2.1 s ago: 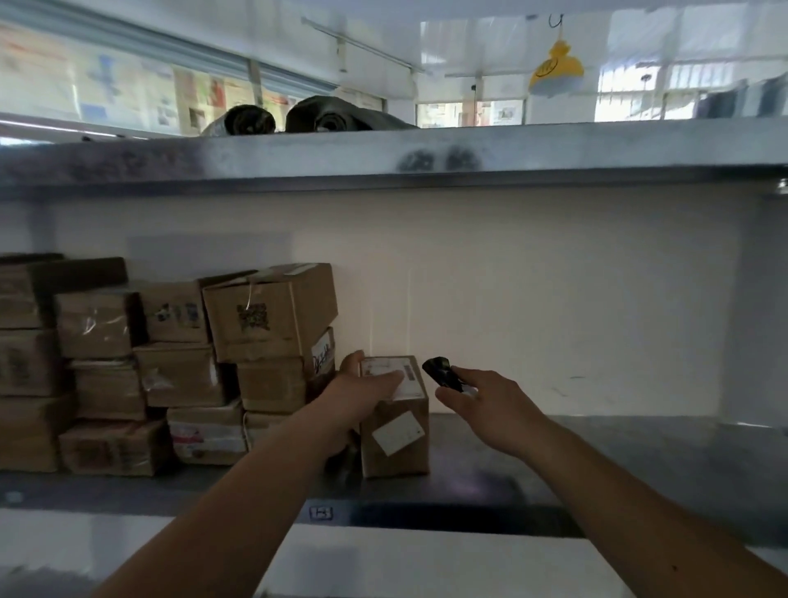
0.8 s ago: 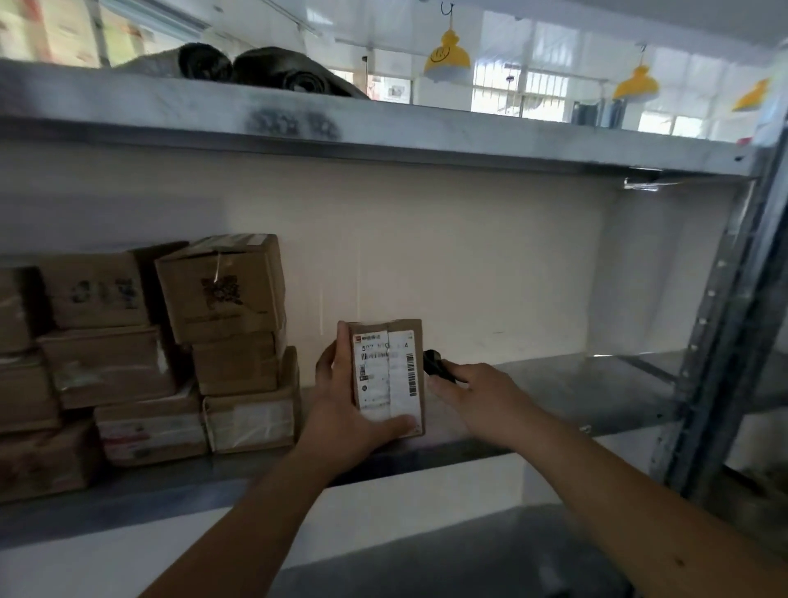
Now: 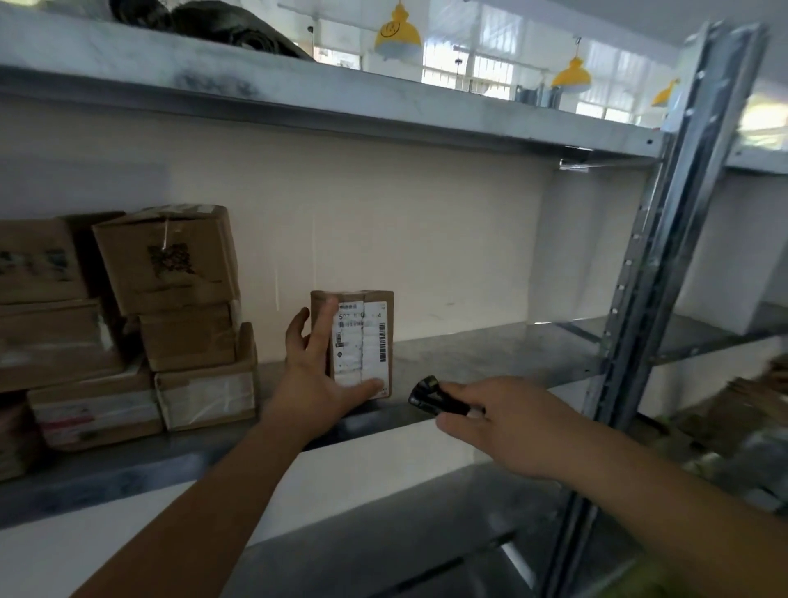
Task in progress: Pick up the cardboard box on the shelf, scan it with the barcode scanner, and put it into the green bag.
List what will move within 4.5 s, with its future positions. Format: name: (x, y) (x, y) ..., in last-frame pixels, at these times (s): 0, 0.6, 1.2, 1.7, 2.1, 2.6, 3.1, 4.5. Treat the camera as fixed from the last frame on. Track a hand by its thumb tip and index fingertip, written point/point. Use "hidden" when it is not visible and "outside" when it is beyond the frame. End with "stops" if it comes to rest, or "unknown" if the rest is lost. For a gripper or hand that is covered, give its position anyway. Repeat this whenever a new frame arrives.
black barcode scanner: (437, 398) (465, 442) (497, 478) (517, 505) (534, 507) (687, 588) outside outside
small cardboard box with white shipping label: (355, 344) (355, 348) (368, 357) (378, 361) (388, 366) (576, 525) outside outside
left hand: (381, 391)/(331, 298) (382, 390)/(326, 302) (393, 404)/(345, 312) (401, 405)/(361, 306) (415, 405)/(367, 308) (599, 595)/(523, 425) outside/(778, 587) outside
right hand: (436, 415)/(426, 382) (462, 459)/(459, 407) (495, 501)/(488, 436) (519, 529)/(505, 470) (532, 532)/(524, 463) outside/(667, 554) outside outside

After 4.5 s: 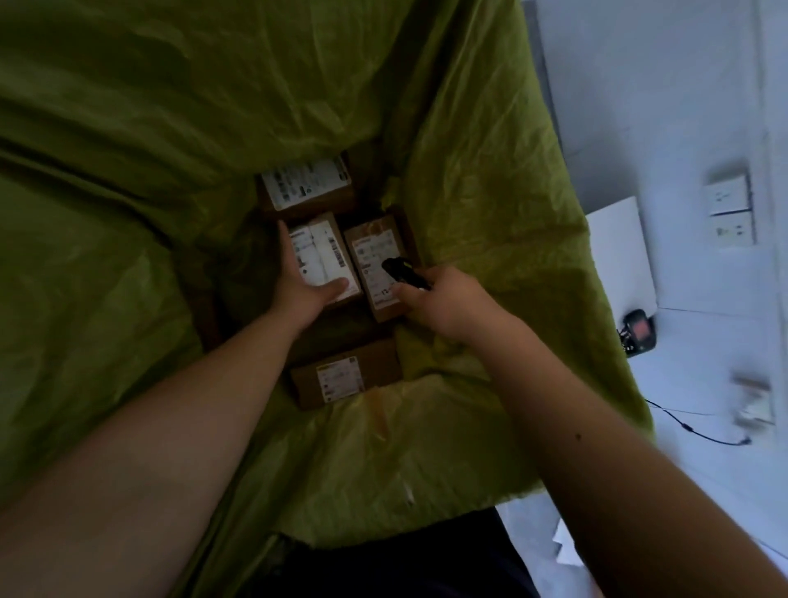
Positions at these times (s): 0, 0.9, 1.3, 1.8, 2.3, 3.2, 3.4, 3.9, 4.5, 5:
black barcode scanner: (405, 274) (392, 288) (295, 351) outside hidden hidden hidden hidden hidden hidden
small cardboard box with white shipping label: (320, 261) (338, 279) stops
left hand: (345, 283)/(279, 226) (317, 338)/(276, 274) (287, 474)/(185, 429) outside unknown
right hand: (395, 282)/(417, 271) (378, 313)/(393, 277) (288, 396)/(282, 308) outside unknown

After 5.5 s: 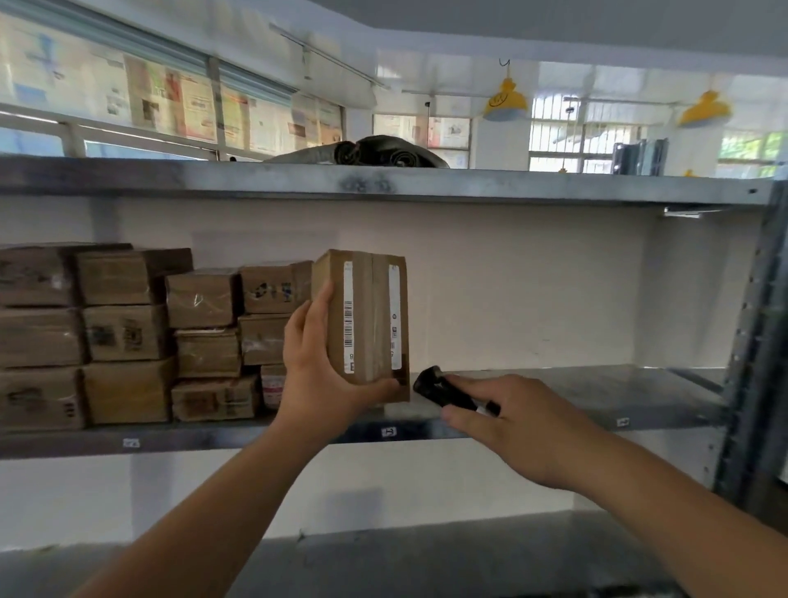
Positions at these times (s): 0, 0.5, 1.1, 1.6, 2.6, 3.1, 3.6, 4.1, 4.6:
black barcode scanner: (448, 392) (430, 449) (444, 464) (531, 481) outside outside outside outside outside
cardboard box with tape over its label: (362, 327) (332, 335) (328, 337) (424, 410) outside outside outside outside outside
left hand: (400, 389)/(330, 283) (369, 392)/(306, 302) (367, 396)/(308, 304) (469, 491)/(397, 375) outside outside outside outside outside
right hand: (443, 405)/(430, 370) (428, 472)/(412, 424) (446, 481)/(430, 439) (526, 496)/(516, 456) outside outside outside outside outside

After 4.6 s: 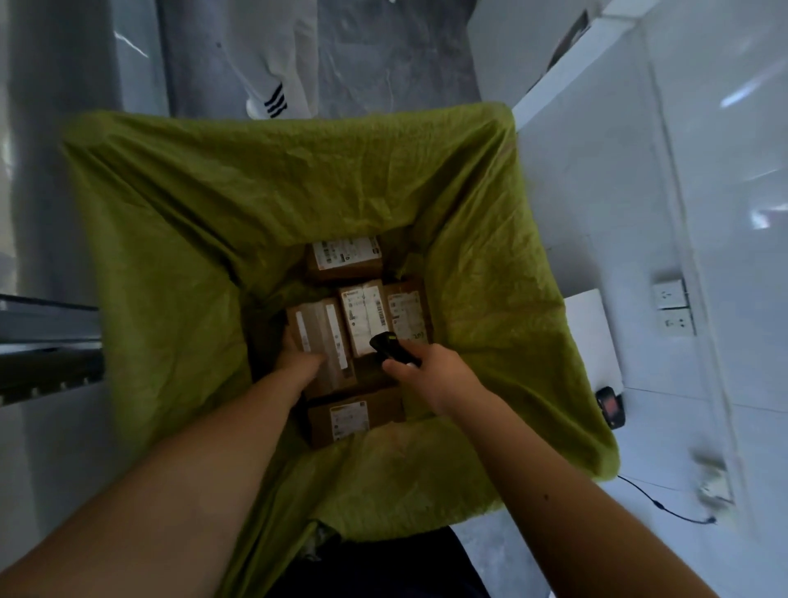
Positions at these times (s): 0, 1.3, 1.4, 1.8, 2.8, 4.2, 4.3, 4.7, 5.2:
black barcode scanner: (394, 349) (400, 354) (397, 364) (272, 504) hidden hidden hidden hidden hidden
cardboard box with tape over its label: (320, 345) (334, 355) stops
left hand: (324, 354)/(295, 321) (341, 398)/(307, 348) (338, 413)/(288, 364) outside unknown
right hand: (386, 359)/(400, 337) (395, 372)/(405, 325) (391, 386)/(394, 332) (280, 559)/(253, 448) unknown

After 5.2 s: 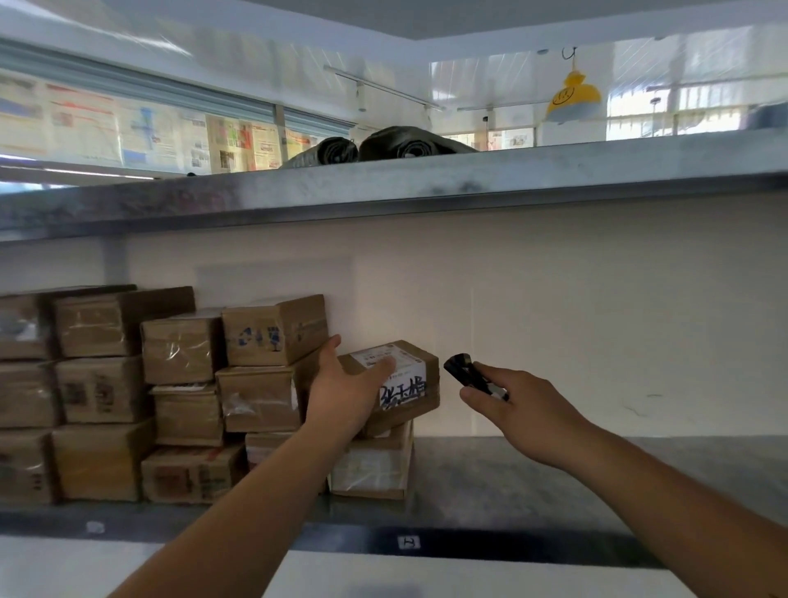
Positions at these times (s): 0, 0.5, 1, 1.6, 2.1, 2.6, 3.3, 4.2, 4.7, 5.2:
black barcode scanner: (472, 376) (482, 407) (505, 486) (527, 485) (580, 547) hidden hidden hidden hidden hidden
small cardboard box with label and handwriting: (390, 386) (401, 370) (407, 380) (407, 378) (476, 428) outside hidden outside outside outside
left hand: (385, 354)/(333, 333) (414, 401)/(373, 332) (413, 426)/(389, 348) (413, 421)/(387, 347) (473, 504)/(436, 384) outside unknown
right hand: (464, 383)/(465, 357) (478, 414)/(468, 392) (505, 504)/(486, 464) (525, 505)/(511, 460) (571, 568)/(562, 501) unknown

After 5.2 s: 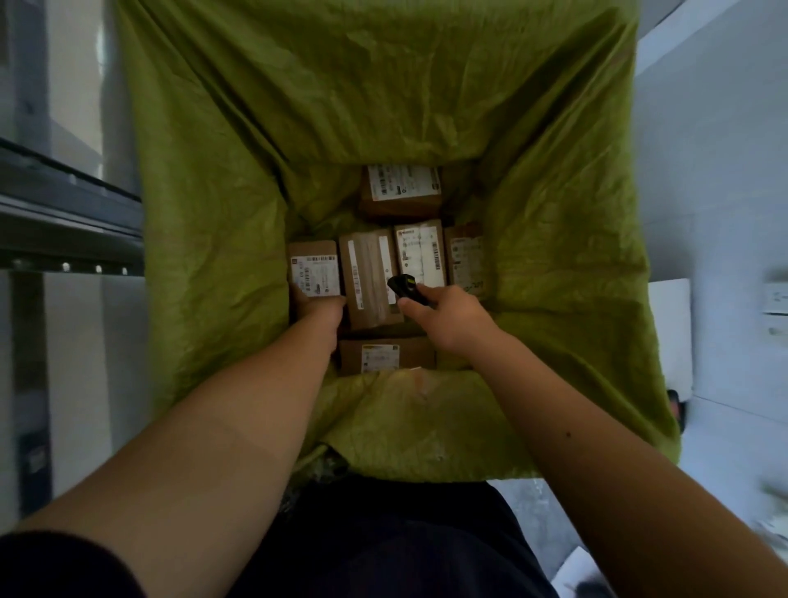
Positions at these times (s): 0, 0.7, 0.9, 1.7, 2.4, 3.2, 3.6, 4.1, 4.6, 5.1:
black barcode scanner: (409, 291) (416, 302) (420, 305) outside hidden hidden hidden hidden hidden hidden
left hand: (343, 299)/(306, 278) (367, 342)/(355, 318) (364, 331)/(349, 290) outside unknown
right hand: (402, 298)/(418, 284) (411, 319)/(422, 287) (419, 323)/(426, 285) outside unknown

